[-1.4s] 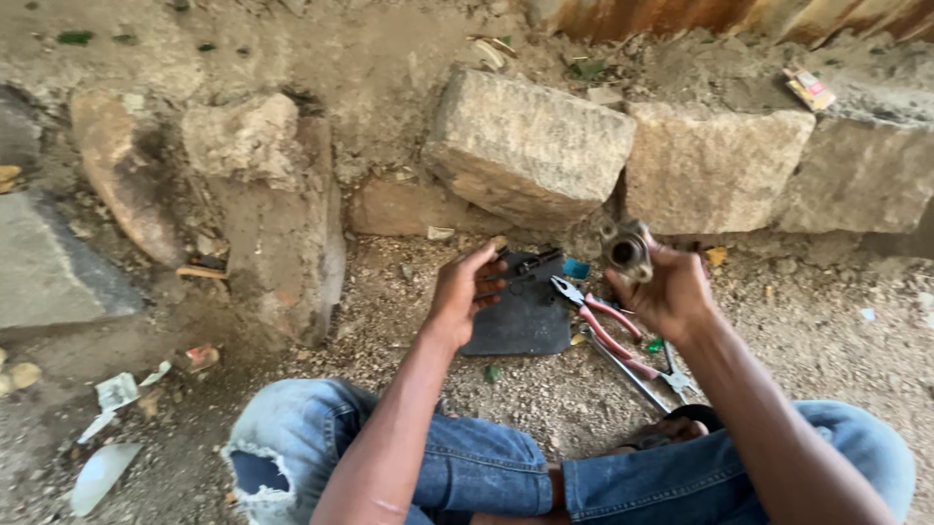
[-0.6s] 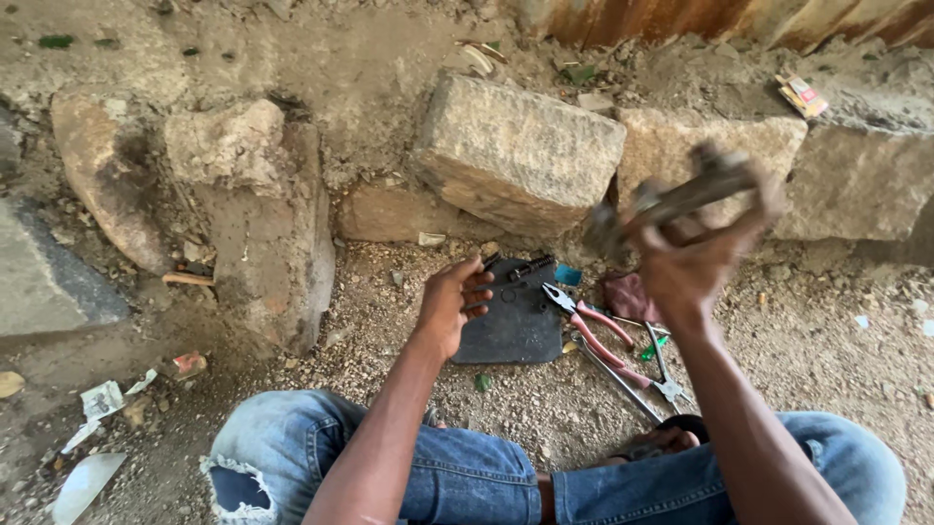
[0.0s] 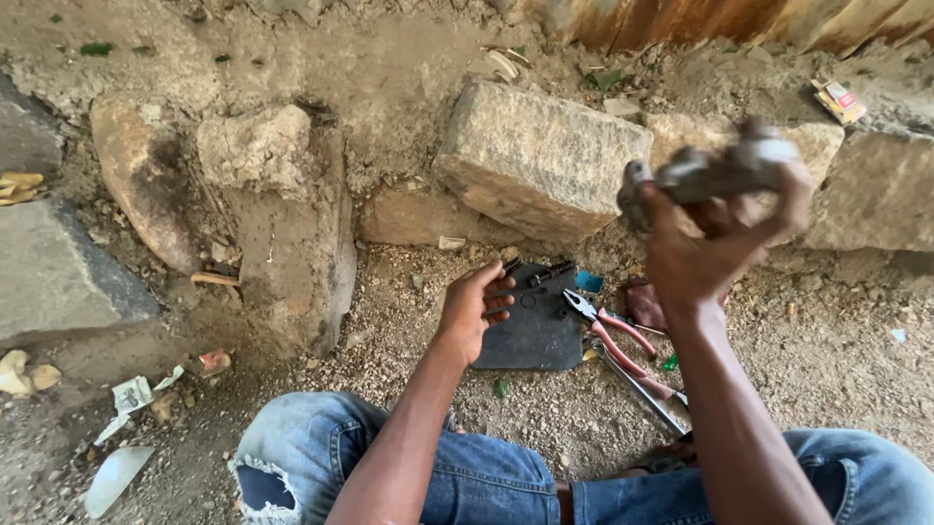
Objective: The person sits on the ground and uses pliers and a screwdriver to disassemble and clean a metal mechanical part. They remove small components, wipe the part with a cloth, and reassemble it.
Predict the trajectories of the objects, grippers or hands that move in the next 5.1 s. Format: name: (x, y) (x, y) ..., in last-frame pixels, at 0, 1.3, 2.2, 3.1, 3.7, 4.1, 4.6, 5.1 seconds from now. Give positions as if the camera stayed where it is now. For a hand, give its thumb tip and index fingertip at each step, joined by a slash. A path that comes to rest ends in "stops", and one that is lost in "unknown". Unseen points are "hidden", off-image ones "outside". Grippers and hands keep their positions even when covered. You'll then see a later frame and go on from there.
metal master cylinder body: (706, 175) (528, 336) (465, 313) (450, 308) (452, 302) (455, 302) (456, 304) (500, 304)
small dark piston with spring: hidden (553, 388) (521, 355) (554, 340) (559, 335) (557, 333) (551, 278) (547, 279)
left hand: (498, 264)/(505, 276) (514, 310)/(515, 339) (476, 299)/(468, 298) (432, 287)/(441, 277) (461, 293)/(458, 295) (465, 294)/(457, 289) (465, 294)/(456, 291) (525, 320)/(503, 307)
right hand: (652, 187)/(741, 168) (525, 329)/(517, 289) (512, 368)/(527, 373) (544, 350)/(555, 350) (550, 348)/(568, 331) (554, 342)/(562, 327) (560, 279)/(551, 262) (541, 362)/(542, 264)

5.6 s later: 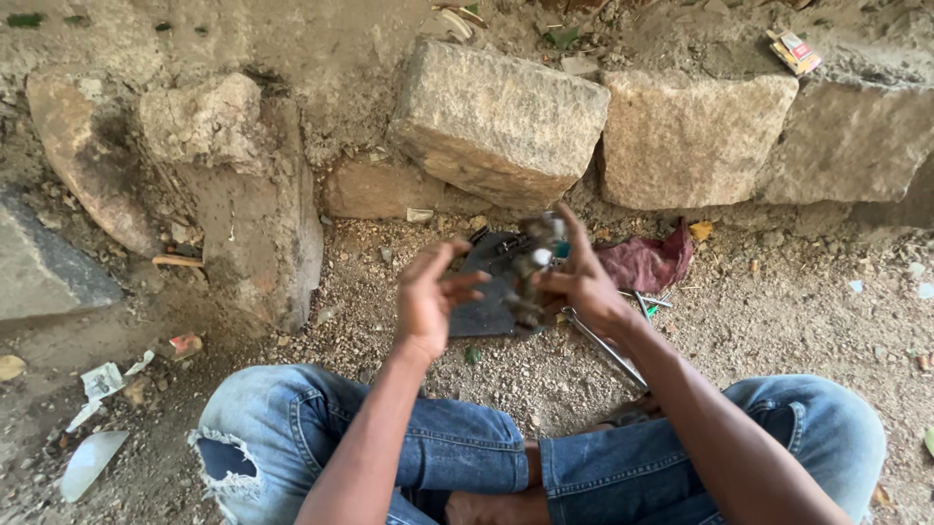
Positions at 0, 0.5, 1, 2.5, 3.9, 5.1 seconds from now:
metal master cylinder body: (537, 270) (580, 208) (586, 224) (605, 228) (593, 234) (465, 295)
maroon cloth: (648, 262) (648, 262) (648, 262) (648, 262) (648, 262) (653, 232)
left hand: (441, 251)/(458, 250) (490, 275)/(495, 270) (511, 316)/(510, 311) (472, 298)/(459, 257) (493, 278)/(487, 253) (461, 272)/(484, 274)
right hand: (537, 282)/(565, 195) (571, 232)/(633, 150) (575, 243)/(646, 177) (595, 232)/(662, 207) (577, 249)/(637, 200) (699, 231)/(693, 229)

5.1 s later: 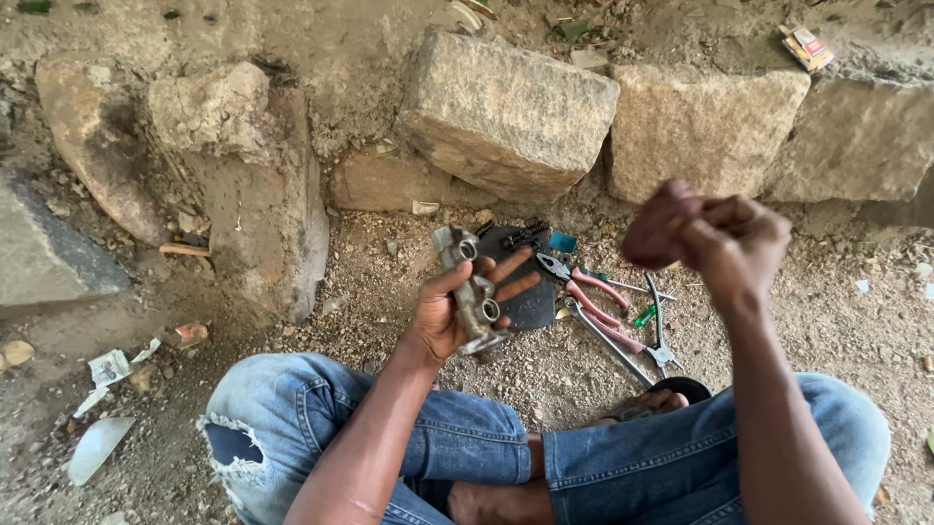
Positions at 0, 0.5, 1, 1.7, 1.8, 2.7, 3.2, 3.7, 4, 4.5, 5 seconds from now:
metal master cylinder body: (470, 289) (495, 317) (483, 307) (495, 321) (489, 321) (474, 318) (482, 317) (482, 326) (454, 288) (452, 302) (413, 279)
maroon cloth: (661, 227) (538, 313) (510, 306) (519, 329) (525, 348) (533, 316) (537, 323) (542, 285) (572, 280) (491, 330) (471, 317)
left hand: (467, 266)/(490, 268) (511, 293)/(517, 280) (468, 252)/(515, 262) (478, 260)/(506, 286) (472, 260)/(503, 291) (478, 257)/(498, 306) (480, 258)/(512, 302) (482, 263)/(511, 316) (425, 234)/(462, 261) (444, 246)/(464, 282) (380, 238)/(403, 254)
right hand: (706, 228)/(700, 226) (528, 275)/(530, 273) (520, 292)/(509, 267) (516, 271)/(520, 266) (506, 281)/(509, 268) (532, 299)/(510, 288) (537, 277)/(536, 270) (545, 300)/(519, 292) (567, 252)/(565, 242) (483, 328)/(469, 319) (467, 333)/(464, 311)

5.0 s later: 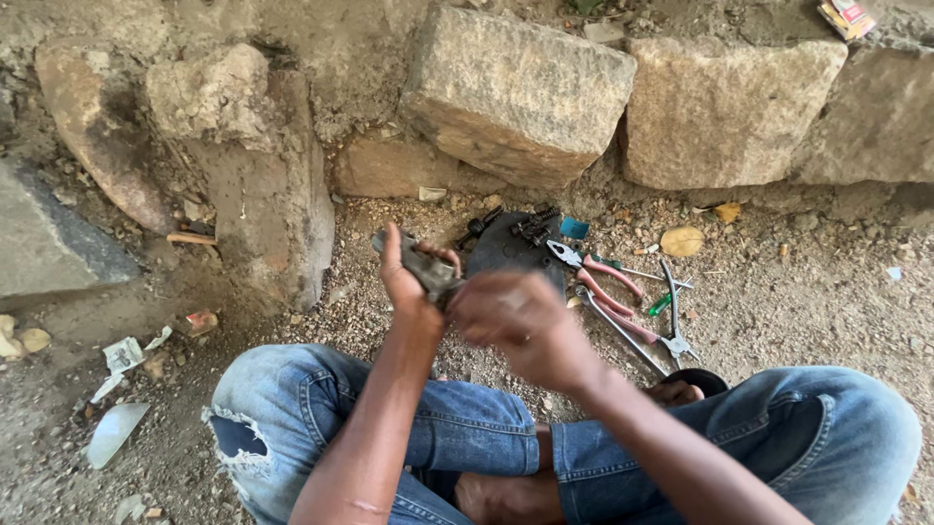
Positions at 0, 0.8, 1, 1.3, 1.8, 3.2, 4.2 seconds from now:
metal master cylinder body: (420, 267) (415, 264) (417, 268) (436, 279) (452, 267) (439, 264) (434, 269)
maroon cloth: (479, 306) (517, 329) (504, 307) (477, 331) (538, 266) (589, 335) (569, 365)
left hand: (386, 226)/(410, 242) (377, 221)/(408, 239) (380, 234)/(407, 240) (400, 242)/(432, 250) (463, 242)/(472, 243) (407, 219)/(472, 238) (428, 228)/(439, 250)
right hand: (474, 324)/(471, 301) (538, 285)/(532, 276) (500, 302)/(500, 268) (509, 288)/(506, 278) (528, 263)/(527, 249) (593, 315)/(566, 305) (677, 280)/(703, 280)

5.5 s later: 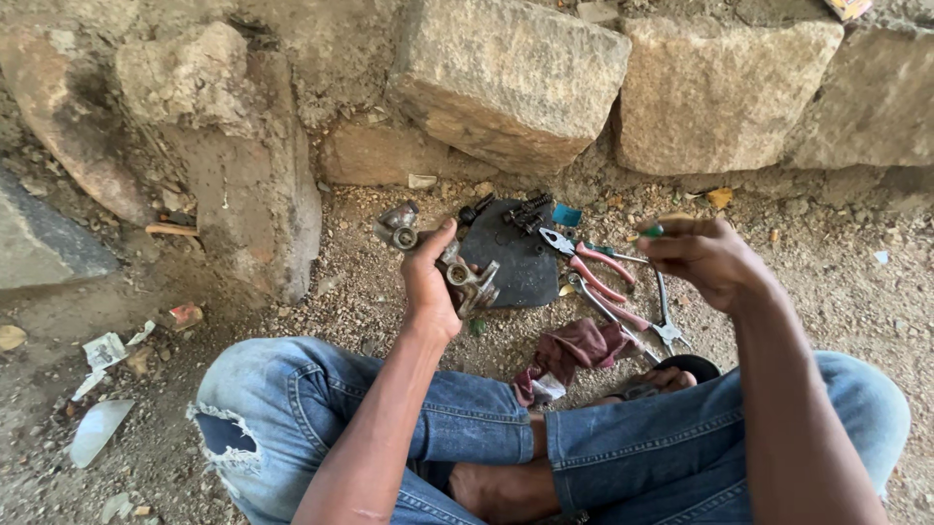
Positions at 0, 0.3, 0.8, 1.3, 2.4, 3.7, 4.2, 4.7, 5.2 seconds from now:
metal master cylinder body: (441, 260) (440, 264) (440, 268) (436, 268) (434, 271) (422, 264) (413, 265) (434, 277) (418, 262)
maroon cloth: (572, 354) (572, 354) (572, 354) (572, 354) (572, 354) (572, 354) (546, 350) (471, 299) (524, 328)
small green screwdriver: (651, 232) (570, 249) (538, 258) (537, 261) (545, 258) (604, 258) (610, 272) (619, 294) (619, 294)
left hand: (447, 225)/(453, 225) (445, 229)/(454, 240) (448, 236)/(452, 241) (445, 235)/(446, 241) (438, 233)/(442, 245) (414, 228)/(424, 241) (406, 229)/(420, 234) (435, 247)/(468, 268) (404, 228)/(425, 239)
right hand: (650, 237)/(646, 236) (586, 225)/(568, 225) (525, 265)/(526, 256) (516, 268)/(522, 258) (518, 267)/(529, 257) (595, 275)/(612, 259) (560, 337)/(562, 326) (490, 301)/(498, 283) (540, 300)/(529, 287)

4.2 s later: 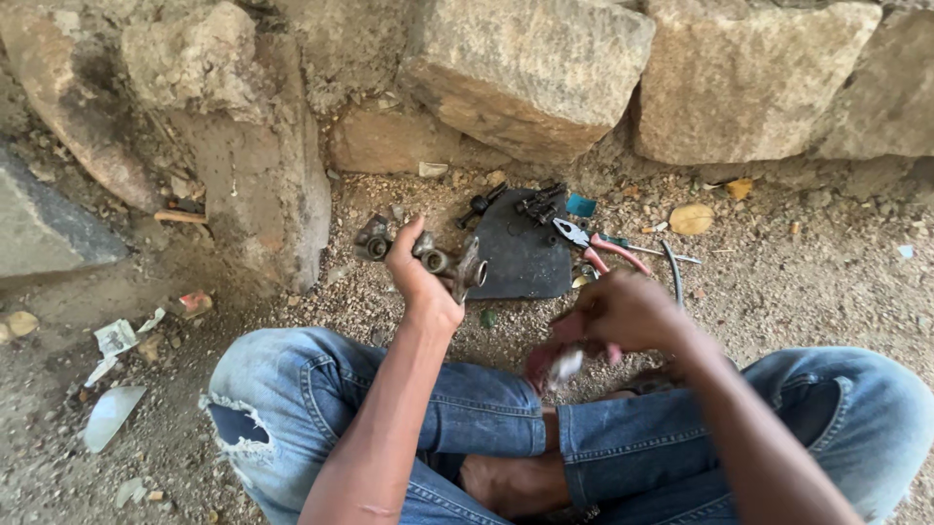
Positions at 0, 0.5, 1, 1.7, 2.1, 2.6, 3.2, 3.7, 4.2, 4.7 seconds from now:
metal master cylinder body: (423, 255) (445, 268) (429, 253) (453, 261) (464, 267) (453, 262) (401, 246) (447, 251) (487, 255) (482, 237)
maroon cloth: (569, 347) (499, 297) (551, 326) (580, 294) (560, 284) (574, 272) (607, 285) (615, 334) (754, 315) (665, 308)
small green screwdriver: (625, 264) (636, 288) stops
left hand: (416, 218)/(430, 224) (446, 237)/(479, 259) (414, 218)/(435, 229) (443, 219)/(459, 227) (469, 226)/(486, 241) (468, 222)/(470, 239) (399, 202)/(402, 217) (439, 211)/(451, 228) (499, 217)/(502, 233) (492, 202)/(497, 218)
right hand: (571, 330)/(573, 318) (502, 293)/(510, 274) (552, 292)/(541, 279) (576, 247)/(567, 267) (568, 255)/(566, 252) (611, 221)/(602, 232) (651, 214)/(632, 217) (563, 279)/(573, 247) (540, 351)/(545, 340) (513, 337)/(521, 341)

